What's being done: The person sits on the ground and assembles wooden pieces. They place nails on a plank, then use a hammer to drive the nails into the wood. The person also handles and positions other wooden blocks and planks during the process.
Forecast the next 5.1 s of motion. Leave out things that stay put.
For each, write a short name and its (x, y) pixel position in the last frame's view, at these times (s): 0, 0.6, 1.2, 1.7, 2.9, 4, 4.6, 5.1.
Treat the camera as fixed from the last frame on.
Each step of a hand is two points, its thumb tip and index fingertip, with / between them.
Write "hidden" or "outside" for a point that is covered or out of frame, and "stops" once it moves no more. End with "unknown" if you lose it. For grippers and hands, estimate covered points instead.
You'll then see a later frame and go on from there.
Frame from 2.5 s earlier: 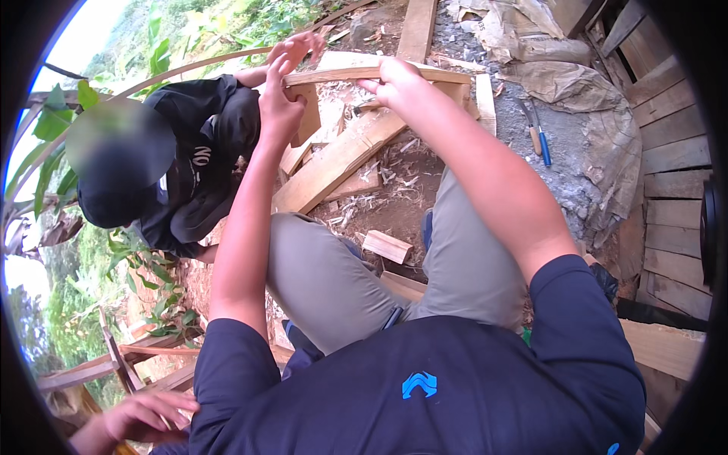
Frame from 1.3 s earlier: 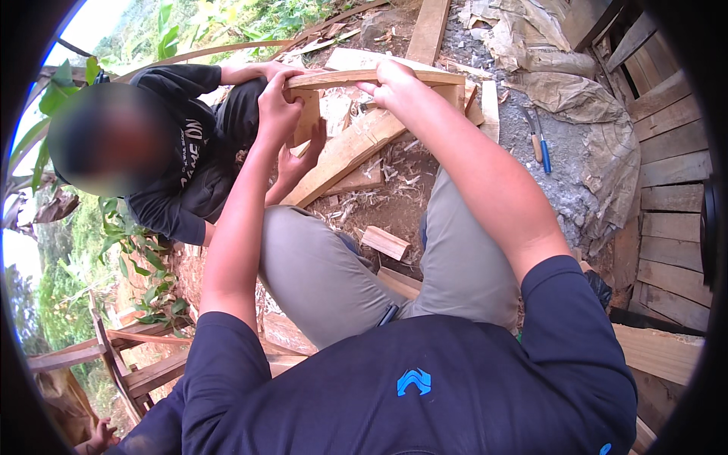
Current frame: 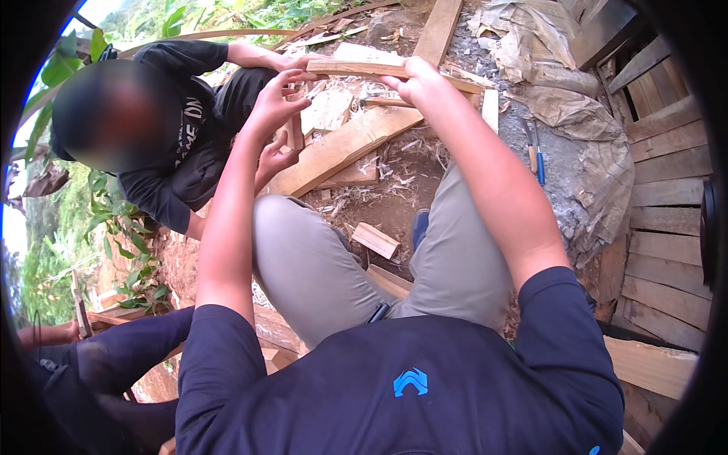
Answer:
wide wooden board: (387, 71) (350, 50) (355, 66) hidden hidden (283, 90) stops
left hand: (310, 103)/(301, 71) (260, 70)/(258, 55) (274, 58)/(273, 52) (283, 79)/(286, 58) (322, 216)/(320, 212) (270, 179)/(273, 178) (280, 172)/(282, 173) (287, 189)/(291, 191)
right hand: (401, 62)/(398, 62) (391, 62)/(387, 61) (372, 93)/(365, 91) (379, 108)/(373, 107) (378, 131)/(382, 122) (344, 160)/(344, 151) (348, 162)/(349, 155) (320, 163)/(321, 164)

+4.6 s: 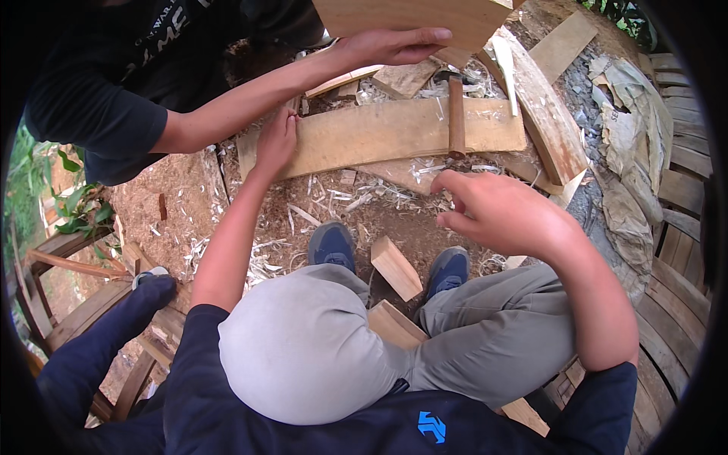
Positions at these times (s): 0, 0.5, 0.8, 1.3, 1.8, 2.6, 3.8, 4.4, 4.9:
steel nail: hidden hidden hidden hidden hidden hidden (378, 163) (388, 168) (351, 163)
left hand: (292, 117)/(293, 117) (295, 149)/(299, 150) (297, 120)/(297, 127) (397, 164)/(413, 159) (314, 116)/(317, 106) (319, 116)/(321, 104) (377, 172)/(378, 161) (388, 175)/(389, 167) (357, 172)/(352, 159)
right hand: (449, 214)/(447, 192) (367, 140)/(365, 139) (372, 199)/(364, 196) (400, 174)/(405, 179) (399, 200)/(404, 197) (402, 202)/(406, 198) (404, 183)/(409, 180) (399, 167)/(404, 168) (396, 172)/(404, 171)

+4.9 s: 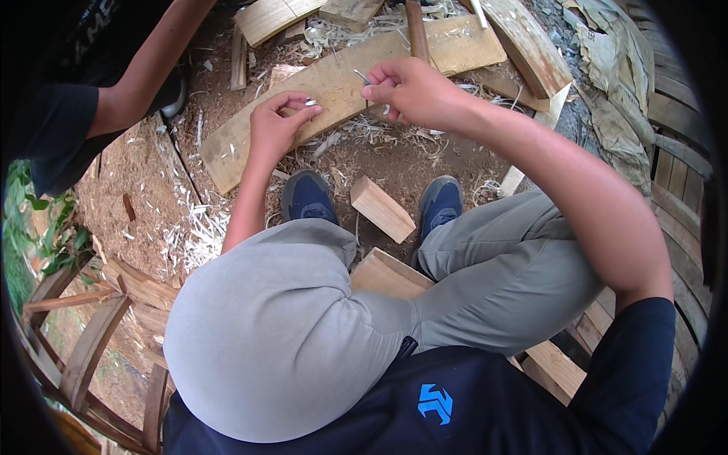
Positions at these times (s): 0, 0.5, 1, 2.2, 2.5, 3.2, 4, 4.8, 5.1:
steel nail: (362, 77) (363, 82) (362, 84) (346, 89) hidden hidden hidden (337, 61) (337, 61)
steel nail: (367, 111) (371, 113) hidden (342, 108) (339, 111) (333, 102) (325, 89) (323, 105) (324, 107)
steel nail: (311, 102) (294, 92) (305, 90) hidden hidden (320, 101) (315, 100) (316, 106) (317, 107)
left hand: (319, 110)/(310, 98) (297, 98)/(293, 91) (314, 96)/(311, 89) (278, 107)/(281, 108) (275, 97)/(274, 98) (319, 104)/(313, 101) (313, 97)/(313, 98) stops
right hand: (360, 94)/(370, 94) (363, 99)/(370, 99) (365, 102)/(374, 104) (345, 98)/(354, 98) (337, 101)/(344, 99) (329, 100)/(335, 97) (325, 89)/(327, 93) (318, 100)/(318, 102) (317, 105)/(320, 105)

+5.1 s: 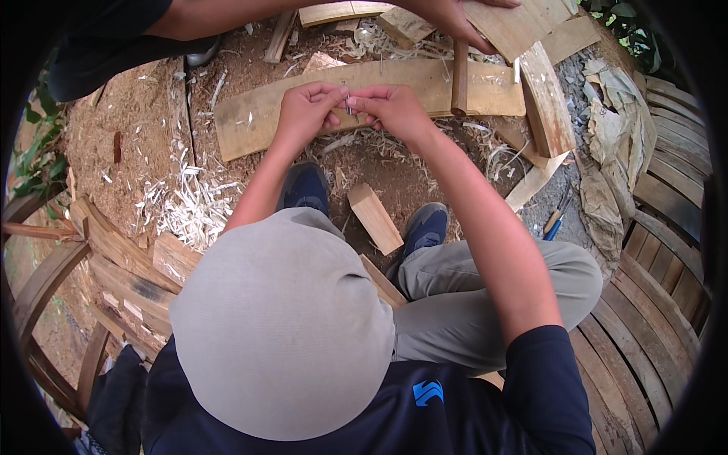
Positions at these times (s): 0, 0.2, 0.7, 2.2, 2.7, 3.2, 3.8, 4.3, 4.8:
steel nail: (351, 107) (352, 109) (354, 109) (475, 93) (464, 105) (419, 129) (367, 161) (367, 161) (436, 138)
steel nail: (347, 105) (347, 106) (328, 99) hidden hidden hidden (327, 129) stops
left hand: (345, 91)/(345, 96) (344, 91)/(344, 96) (330, 90)/(330, 92) (326, 97)/(322, 97) (325, 98)/(322, 99) (317, 115)/(317, 116) (325, 119)/(326, 120) (320, 117)/(323, 118) (311, 121)/(309, 111)
right hand: (350, 103)/(350, 104) (351, 103)/(350, 104) (374, 100)/(371, 100) (494, 93)/(495, 86) (484, 103)/(486, 97) (407, 187)/(411, 184) (383, 143)/(387, 147) (379, 146)/(379, 147) (445, 189)/(443, 179)

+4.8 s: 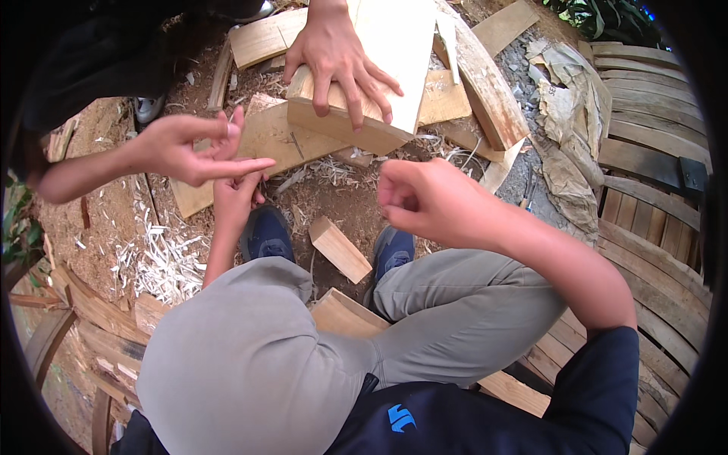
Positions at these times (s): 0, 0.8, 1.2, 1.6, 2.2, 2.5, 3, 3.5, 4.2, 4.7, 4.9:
steel nail: (296, 144) hidden hidden hidden hidden hidden hidden hidden (288, 141) (266, 151) (267, 156)
steel nail: (381, 160) (278, 170) (282, 172) (280, 171) (285, 162) (276, 158) (282, 157) (261, 161) stops
steel nail: (276, 169) (278, 167) (280, 171) (279, 171) (271, 163) (276, 157) (271, 159) (252, 161) (262, 159) (260, 158) (255, 162)
left hand: (261, 164)/(258, 153) (275, 161)/(279, 162) (276, 161)/(282, 163) (276, 162)/(282, 164) (271, 159)/(273, 157) (276, 163)/(277, 157) (268, 154)/(269, 149) (252, 154)/(252, 154) (261, 154)/(266, 153) (259, 153)/(267, 151) (254, 153)/(257, 153)
right hand: (397, 210)/(395, 201) (280, 160)/(280, 156) (286, 159)/(293, 145) (285, 157)/(293, 143) (289, 154)/(292, 137) (283, 161)/(288, 140) (287, 154)/(291, 139) (293, 145)/(300, 139) (285, 152)/(288, 154) (273, 158)/(272, 163) (276, 163)/(278, 165)

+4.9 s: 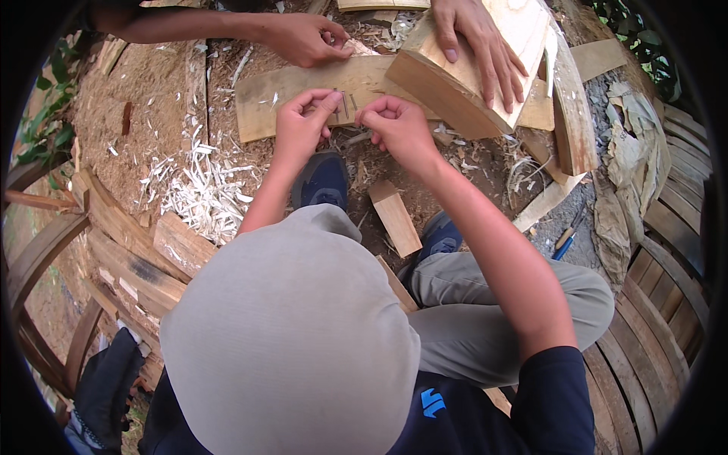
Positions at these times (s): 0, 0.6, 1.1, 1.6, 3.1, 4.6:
steel nail: (354, 102) (370, 103) (363, 114) (351, 140) hidden (363, 106)
steel nail: (337, 105) (315, 91) (308, 94) (301, 97) stops
left hand: (338, 96)/(339, 97) (320, 97)/(312, 88) (307, 93)/(307, 92) (346, 142)/(349, 128) (301, 143)/(300, 136) (359, 110)/(360, 105)
right hand: (360, 112)/(360, 115) (370, 110)/(367, 105) (368, 105)/(366, 108) (359, 140)/(355, 145) (498, 66)/(487, 68) (470, 176)/(480, 169)

